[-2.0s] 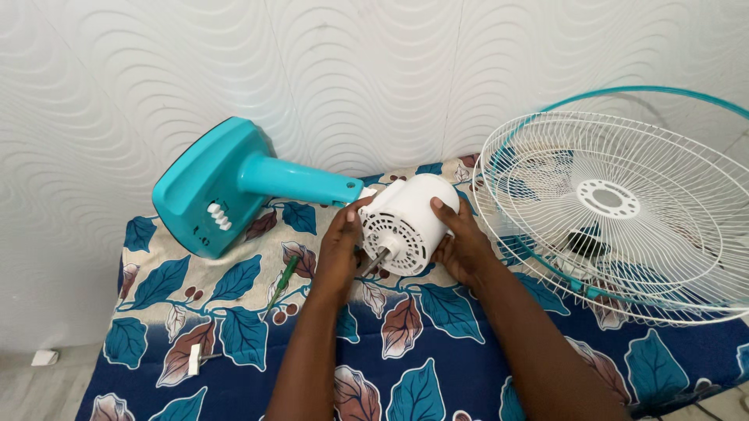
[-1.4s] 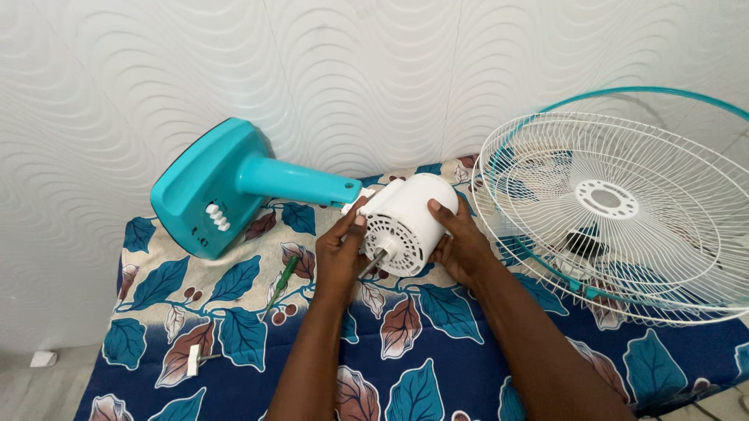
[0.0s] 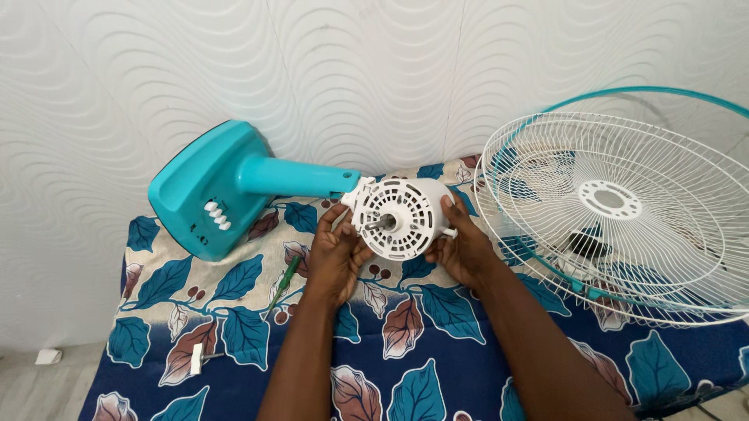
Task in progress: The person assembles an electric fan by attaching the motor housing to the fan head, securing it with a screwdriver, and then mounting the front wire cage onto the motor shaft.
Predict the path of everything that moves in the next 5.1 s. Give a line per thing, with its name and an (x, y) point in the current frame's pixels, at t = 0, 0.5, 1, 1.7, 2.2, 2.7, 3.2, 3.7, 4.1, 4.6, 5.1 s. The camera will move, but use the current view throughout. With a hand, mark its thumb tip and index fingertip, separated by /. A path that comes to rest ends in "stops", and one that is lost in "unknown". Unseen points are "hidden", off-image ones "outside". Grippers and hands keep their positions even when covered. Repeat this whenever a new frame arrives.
left hand: (354, 222)/(344, 206) (363, 226)/(355, 209) (355, 223)/(355, 213) (357, 223)/(362, 218) (374, 231)/(368, 216) (378, 232)/(373, 219) (380, 232)/(369, 219) (378, 232)/(372, 221) (382, 232)/(374, 218) (363, 228)/(374, 219) (366, 223)/(364, 216)
right hand: (447, 196)/(433, 188) (465, 192)/(422, 204) (461, 195)/(422, 197) (461, 194)/(422, 196) (464, 192)/(423, 195) (463, 191)/(422, 195) (459, 196)/(423, 198) (452, 196)/(423, 198) (456, 195)/(427, 195) (467, 195)/(430, 200) (467, 192)/(428, 196)

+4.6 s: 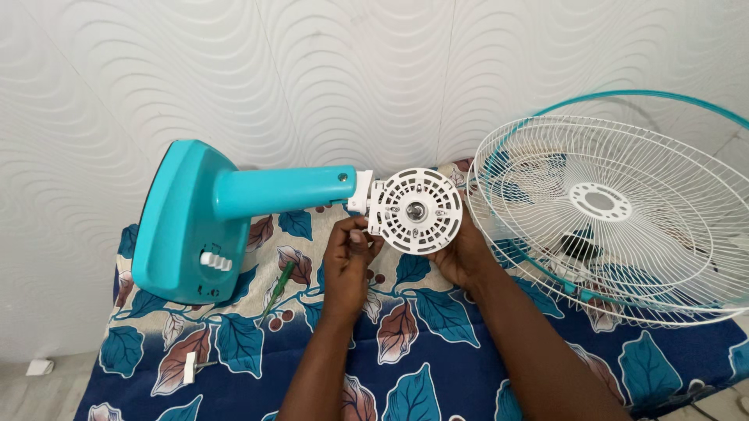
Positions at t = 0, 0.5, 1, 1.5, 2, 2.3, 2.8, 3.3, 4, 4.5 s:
teal fan body with white motor: (287, 189) (291, 192) (291, 194) (288, 195) (288, 197) (287, 196) (284, 196) (279, 199) (259, 224) (257, 229)
left hand: (357, 232)/(368, 223) (360, 227)/(358, 219) (368, 235)/(360, 222) (368, 237)/(358, 225) (421, 252)/(381, 224) (423, 245)/(381, 220) (338, 225)/(358, 210) (301, 216)/(305, 201) (284, 225)/(295, 210) (285, 217)/(292, 212)
right hand: (460, 198)/(423, 203) (460, 194)/(421, 199) (459, 194)/(422, 203) (456, 194)/(422, 203) (456, 194)/(422, 201) (454, 193)/(420, 199) (458, 194)/(422, 198) (459, 193)/(413, 211) (440, 202)/(405, 230) (438, 202)/(408, 230)

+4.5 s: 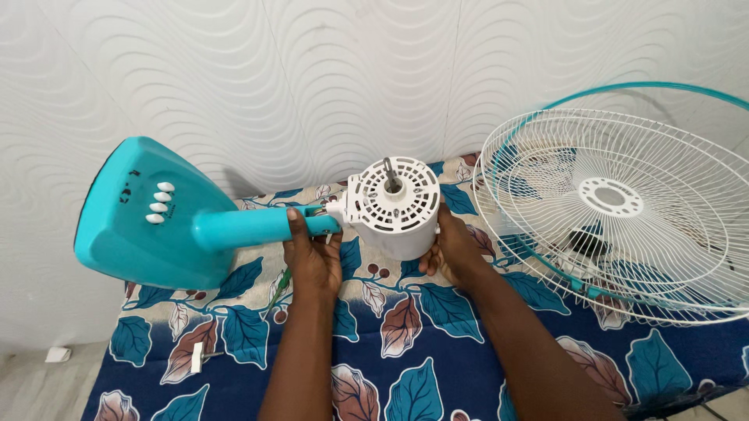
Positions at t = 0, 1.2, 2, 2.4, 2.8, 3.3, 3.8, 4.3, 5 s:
teal fan body with white motor: (264, 226) (249, 239) (260, 238) stops
left hand: (291, 214)/(298, 209) (278, 215)/(279, 213) (290, 217)/(288, 216) (285, 220)/(277, 217) (294, 223)/(311, 219) (294, 225)/(319, 221) (303, 220)/(320, 227) stops
right hand: (443, 199)/(413, 227) (419, 216)/(409, 247) (429, 213)/(419, 237) (425, 207)/(414, 237) (430, 209)/(416, 233) (433, 208)/(431, 209) (425, 213)/(419, 233) stops

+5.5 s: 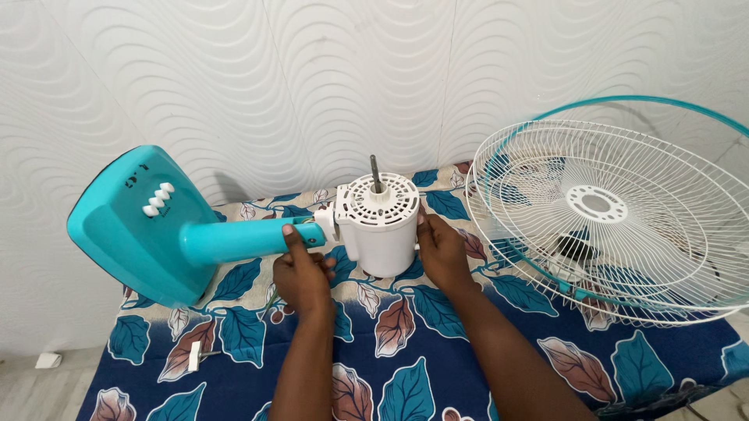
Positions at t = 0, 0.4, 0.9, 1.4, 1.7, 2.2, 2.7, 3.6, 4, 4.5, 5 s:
teal fan body with white motor: (254, 237) (238, 240) (240, 240) (246, 240) (251, 239) (247, 241) (253, 252) (213, 316) stops
white wire cage with center hub: (596, 205) (596, 205) (596, 205) (596, 205) (596, 205) (596, 205) (597, 200) (527, 148) (477, 121) (382, 170) (375, 164)
left hand: (289, 229)/(309, 253) (308, 212)/(296, 221) (314, 213)/(310, 223) (311, 223)/(302, 217) (319, 227)/(306, 215) (322, 229)/(306, 214) (321, 230)/(302, 213) (299, 202)/(293, 188) (267, 177)/(307, 153) (143, 224)/(255, 180) (148, 243)/(239, 186)
right hand: (418, 218)/(413, 234) (417, 217)/(414, 229) (418, 218)/(414, 232) (420, 216)/(419, 232) (428, 217)/(432, 215) (489, 226)/(500, 222) (527, 236)/(520, 226) (547, 244)/(540, 236) (525, 255)/(506, 257) (449, 324)/(433, 326) (495, 277)/(498, 271)

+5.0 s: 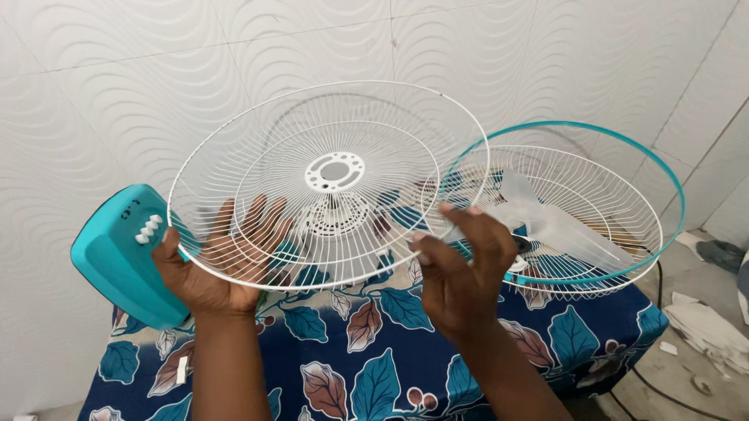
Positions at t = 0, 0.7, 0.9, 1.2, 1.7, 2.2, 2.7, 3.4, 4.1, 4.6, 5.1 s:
white wire cage with center hub: (335, 172) (333, 166) (323, 178) (330, 180) (332, 176) (336, 185) (338, 198) (340, 208) (340, 205) (338, 206) (337, 199)
left hand: (168, 234)/(233, 198) (154, 262)/(242, 210) (127, 255)/(214, 210) (162, 228)/(222, 209) (152, 258)/(228, 211) (168, 230)/(235, 208) (184, 252)/(245, 228) (192, 265)/(252, 239) (169, 264)/(251, 237) (182, 258)/(238, 234) (181, 261)/(245, 241)
right hand: (423, 246)/(421, 239) (471, 185)/(467, 174) (475, 170)/(455, 174) (497, 159)/(454, 167) (479, 162)/(449, 157) (494, 160)/(445, 165) (484, 170)/(439, 173) (481, 174)/(431, 176) (485, 177)/(433, 174) (478, 179)/(433, 178) (483, 181)/(439, 175)

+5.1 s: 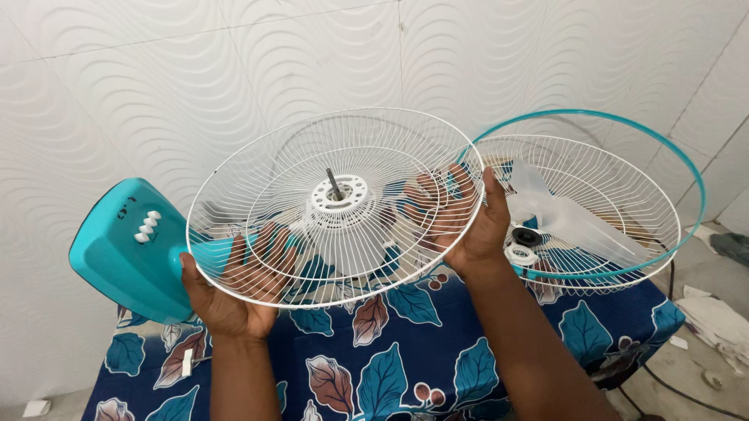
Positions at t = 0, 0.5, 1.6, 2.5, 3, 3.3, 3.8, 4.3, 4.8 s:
white plastic lock nut: (521, 254) (521, 254) (521, 254) hidden hidden hidden (525, 196) (386, 197) (336, 172)
left hand: (178, 261)/(245, 239) (188, 269)/(249, 241) (180, 267)/(246, 238) (339, 259)/(355, 255) (417, 280)/(425, 278) (461, 296)/(455, 290) (536, 370)/(546, 347) (369, 225)/(348, 170) (348, 181)/(343, 166)
right hand: (494, 172)/(447, 166) (490, 171)/(446, 169) (500, 184)/(452, 178) (487, 214)/(490, 215) (504, 243)/(519, 231) (507, 244)/(523, 229) (520, 177)/(534, 159) (373, 185)/(379, 168) (340, 166)/(343, 159)

